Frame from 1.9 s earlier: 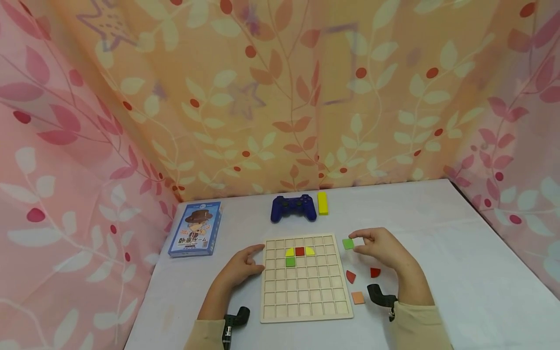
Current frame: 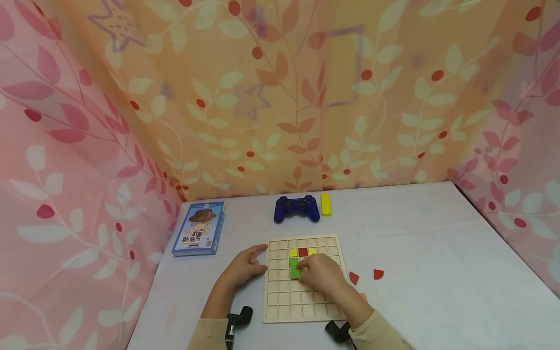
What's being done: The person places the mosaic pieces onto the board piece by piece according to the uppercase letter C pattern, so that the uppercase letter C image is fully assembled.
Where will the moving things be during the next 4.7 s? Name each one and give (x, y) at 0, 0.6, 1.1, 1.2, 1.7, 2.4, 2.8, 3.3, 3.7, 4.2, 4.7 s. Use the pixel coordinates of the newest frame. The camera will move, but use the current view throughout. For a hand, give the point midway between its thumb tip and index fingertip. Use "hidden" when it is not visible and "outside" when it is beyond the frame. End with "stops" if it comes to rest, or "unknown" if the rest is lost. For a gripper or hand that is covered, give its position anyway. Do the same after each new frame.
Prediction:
red quarter-circle tile: (354, 278) (354, 278) (354, 278) (354, 278) (354, 278) (354, 278) (354, 278) (353, 278) (353, 278) (356, 257) (345, 248)
right hand: (299, 276) (295, 276) (294, 274) (295, 270) (315, 249) (353, 240) (364, 255) (358, 284) (357, 284) (360, 263) (350, 252)

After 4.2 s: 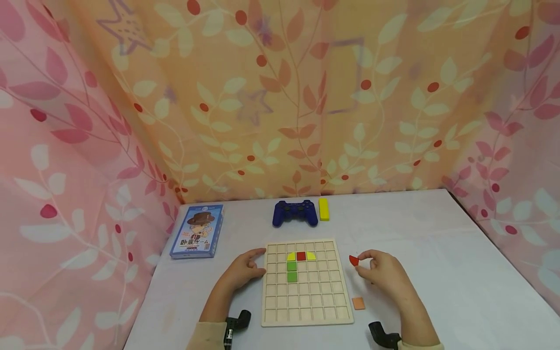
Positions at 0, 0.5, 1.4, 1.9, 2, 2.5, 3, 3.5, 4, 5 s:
red quarter-circle tile: (353, 261) (343, 252) (308, 264) (292, 283) (291, 285) stops
right hand: (358, 267) (348, 255) (311, 269) (293, 286) (294, 288) (297, 293) (296, 293) (291, 292) (297, 284) (341, 284)

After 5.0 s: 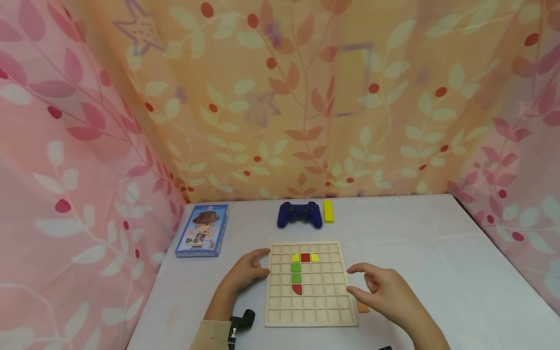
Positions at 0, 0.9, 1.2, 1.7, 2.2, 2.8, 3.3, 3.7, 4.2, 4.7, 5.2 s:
orange square tile: (362, 307) (362, 307) (363, 306) (362, 303) (361, 289) (353, 276) (338, 269) (319, 276) (309, 285) (308, 289) (307, 289)
right hand: (346, 286) (370, 310) (368, 311) (369, 308) (367, 296) (359, 280) (342, 274) (323, 281) (314, 289) (314, 294) (311, 293)

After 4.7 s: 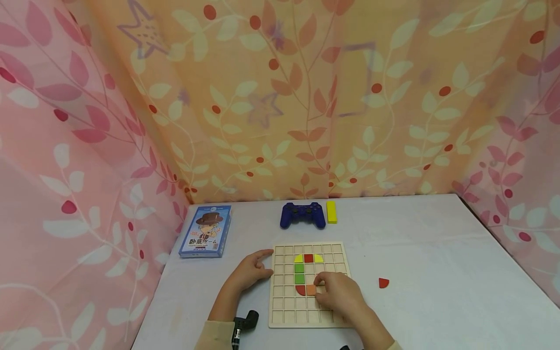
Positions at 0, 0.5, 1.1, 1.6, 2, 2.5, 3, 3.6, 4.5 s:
right hand: (317, 294) (315, 294) (317, 279) (332, 271) (347, 266) (366, 265) (383, 269) (383, 282) (381, 277)

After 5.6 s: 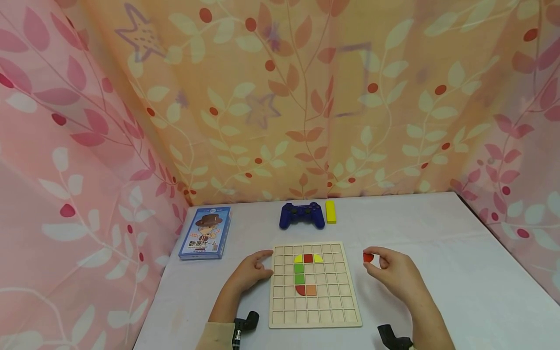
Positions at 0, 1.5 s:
red quarter-circle tile: (368, 258) (322, 286)
right hand: (365, 261) (317, 290)

